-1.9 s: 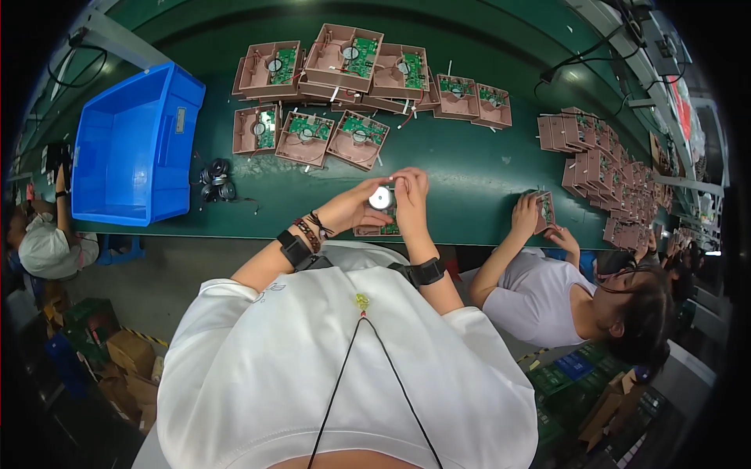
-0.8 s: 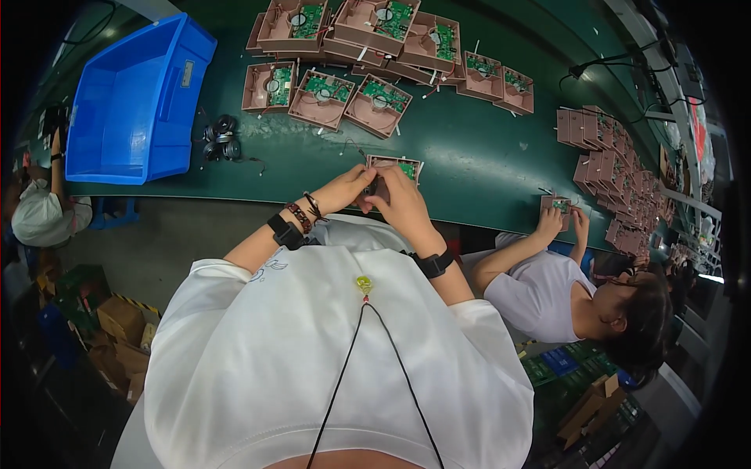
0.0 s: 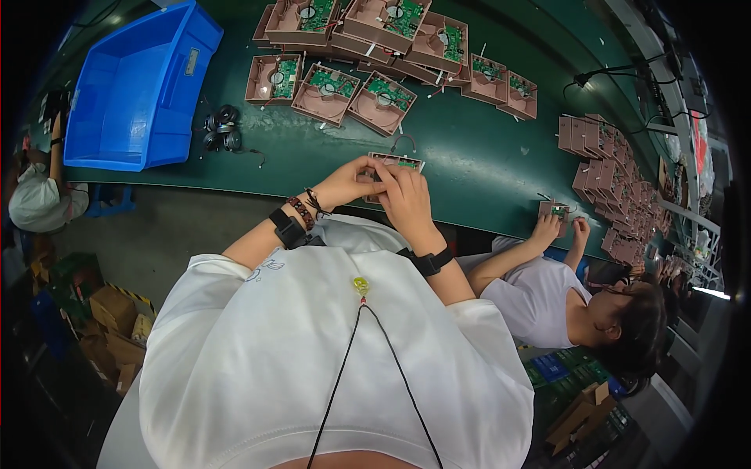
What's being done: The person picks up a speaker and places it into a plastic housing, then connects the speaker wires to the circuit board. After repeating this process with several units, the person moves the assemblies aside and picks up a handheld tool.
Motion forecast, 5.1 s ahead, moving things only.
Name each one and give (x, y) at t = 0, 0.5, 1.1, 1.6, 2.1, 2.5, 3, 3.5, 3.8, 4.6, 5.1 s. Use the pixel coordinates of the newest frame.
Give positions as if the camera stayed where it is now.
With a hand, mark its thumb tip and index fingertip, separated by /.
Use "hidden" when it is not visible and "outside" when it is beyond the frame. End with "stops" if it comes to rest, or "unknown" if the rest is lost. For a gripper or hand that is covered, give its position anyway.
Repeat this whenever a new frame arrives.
small round black speaker with wires: (380, 178) (386, 187) (392, 166) (385, 171) (382, 171) (381, 172) (390, 172) (392, 169) (375, 168) hidden hidden
left hand: (383, 187)/(383, 168) (379, 200)/(386, 164) (372, 192)/(367, 157) (370, 193)/(365, 160) (369, 194)/(364, 162) (374, 190)/(366, 162) (386, 178)/(381, 161) (387, 173)/(384, 158) (370, 169)/(368, 156) (405, 156)/(406, 148) (404, 159)/(399, 154)
right hand: (381, 195)/(379, 168) (383, 202)/(392, 174) (386, 178)/(396, 156) (377, 180)/(390, 162) (378, 181)/(389, 163) (380, 183)/(392, 165) (385, 184)/(393, 166) (386, 182)/(394, 165) (401, 162)/(407, 152) (413, 159)/(411, 157) (407, 165)/(412, 160)

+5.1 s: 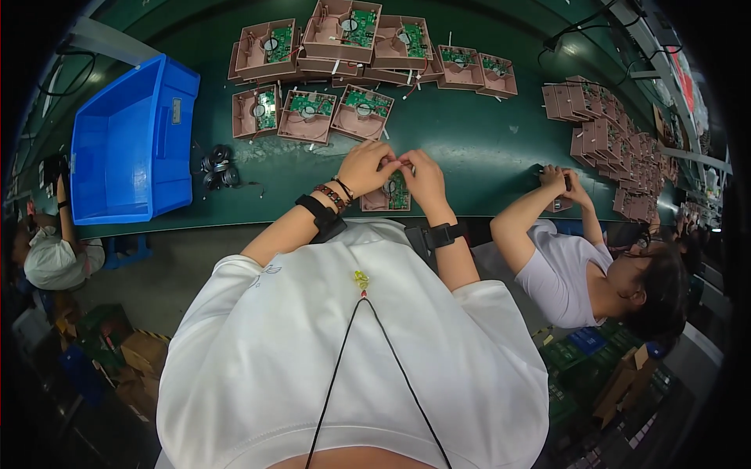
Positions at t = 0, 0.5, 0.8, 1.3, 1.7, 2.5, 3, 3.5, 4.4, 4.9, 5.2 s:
pink plastic housing with circuit board: (386, 190) (386, 190) (386, 190) (386, 190) (382, 185) (383, 186) (382, 187) (383, 186) (386, 186) (380, 184) (464, 137)
left hand: (394, 164)/(388, 160) (386, 173)/(386, 169) (385, 175)/(386, 170) (387, 178)/(389, 173) (369, 175)/(362, 152) (370, 187)/(365, 162) (372, 188)/(366, 160) (370, 183)/(366, 159) (381, 171)/(378, 167) (277, 161)/(272, 153) (238, 177)/(220, 174)
right hand: (399, 168)/(402, 162) (392, 175)/(392, 170) (390, 174)/(391, 171) (391, 177)/(397, 174) (398, 170)/(403, 166) (394, 175)/(398, 170) (396, 174)/(399, 170) (396, 176)/(399, 170) (394, 173)/(399, 169) (370, 209)/(366, 187) (447, 152)/(449, 131)

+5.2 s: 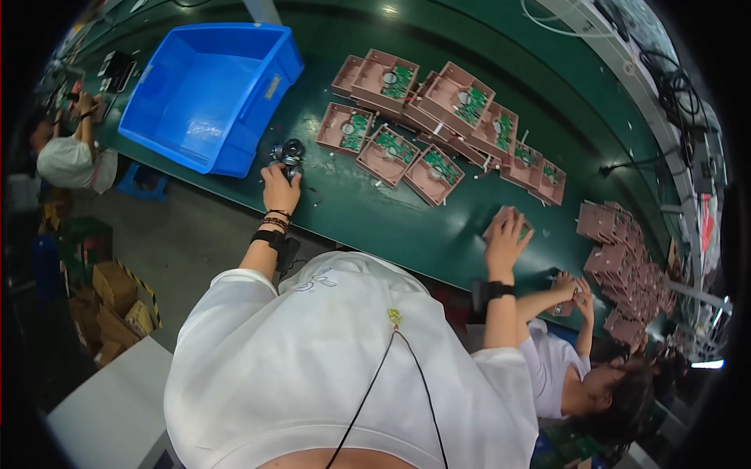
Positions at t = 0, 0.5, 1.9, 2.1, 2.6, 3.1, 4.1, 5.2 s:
pink plastic housing with circuit board: (508, 229) (547, 230) stops
pink plastic housing with circuit board: (433, 175) (433, 179) (404, 221) (404, 221) (397, 224) (393, 222) (407, 231) (405, 231)
small round black speaker with wires: (285, 174) (280, 175) (394, 221) (383, 226) (417, 225) (432, 226) (415, 224) (407, 220)
left hand: (297, 177)/(282, 166) (285, 175)/(277, 165) (385, 198)/(403, 217) (384, 200)/(398, 223) (388, 216)/(380, 247) (383, 232)/(368, 245) (390, 231)/(385, 215) (387, 237)/(383, 222)
right hand: (485, 234)/(494, 217) (440, 199)/(451, 198) (390, 232)/(402, 212) (390, 240)/(395, 219) (407, 237)/(416, 216) (422, 236)/(438, 219) (405, 233)/(421, 216) (400, 231)/(413, 215)

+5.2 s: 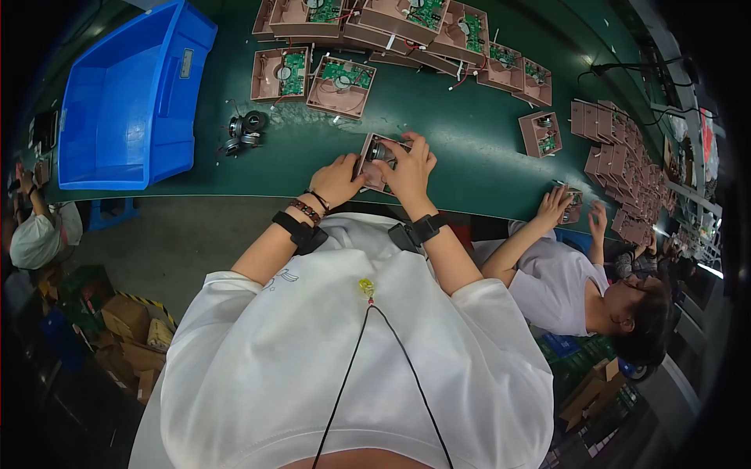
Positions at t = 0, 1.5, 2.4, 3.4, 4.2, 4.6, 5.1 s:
left hand: (363, 176)/(355, 160) (368, 152)/(364, 132) (394, 142)/(396, 125) (401, 141)/(400, 136) (400, 147)/(397, 143) (403, 155)/(397, 150) (380, 133)/(375, 123)
right hand: (377, 165)/(386, 144) (375, 167)/(383, 146) (416, 143)/(416, 134) (415, 144)/(418, 133) (413, 145)/(408, 141) (410, 155)/(415, 152) (403, 149)/(408, 147)

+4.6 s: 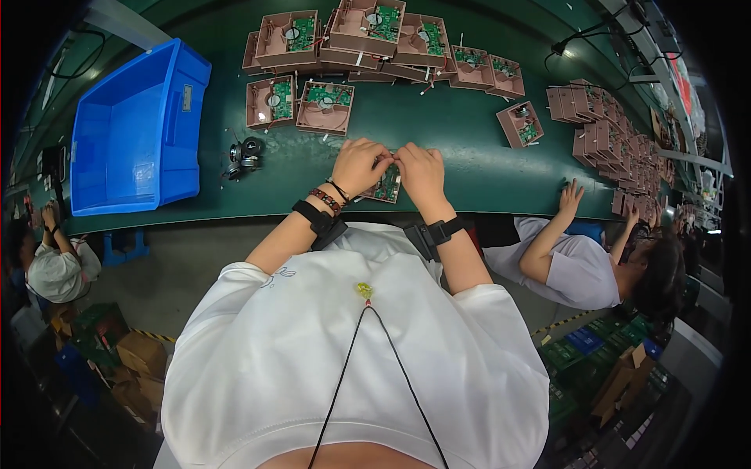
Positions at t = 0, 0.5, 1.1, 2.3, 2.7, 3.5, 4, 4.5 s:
pink plastic housing with circuit board: (379, 179) (379, 179) (375, 175) (376, 176) (375, 177) (379, 176) (382, 170) (481, 134)
left hand: (389, 162)/(384, 159) (365, 144)/(359, 136) (356, 182)/(348, 164) (357, 179)/(350, 165) (366, 164)/(370, 150) (372, 158)/(374, 154) (298, 158)/(294, 151) (242, 174)/(230, 162)
right hand: (396, 161)/(399, 158) (390, 158)/(394, 156) (389, 166)/(392, 161) (389, 168)/(391, 164) (388, 165)/(392, 159) (387, 164)/(389, 162) (357, 193)/(353, 178) (433, 137)/(430, 131)

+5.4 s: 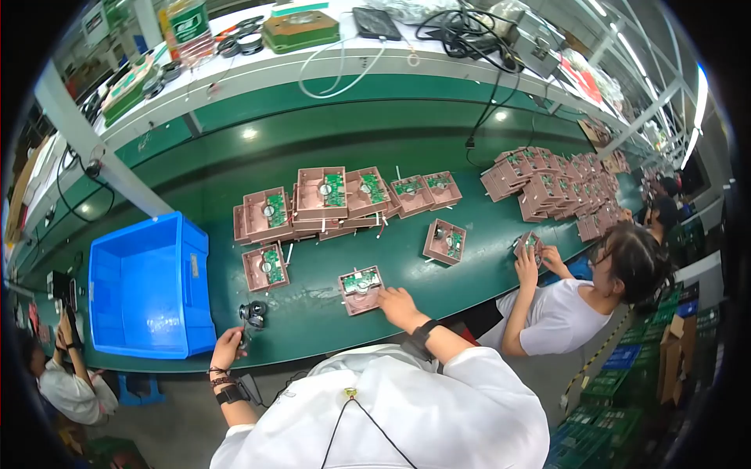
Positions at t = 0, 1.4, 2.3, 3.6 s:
pink plastic housing with circuit board: (361, 290) (362, 296) (365, 299) (370, 304)
small round black speaker with wires: (243, 338) (375, 300) (381, 299) (367, 300)
left hand: (242, 335)/(243, 331) (354, 306)/(358, 305) (356, 318)/(343, 309) (360, 319)/(344, 288)
right hand: (381, 307)/(379, 303) (368, 313)/(371, 290) (385, 298)/(376, 288) (362, 308)/(364, 291)

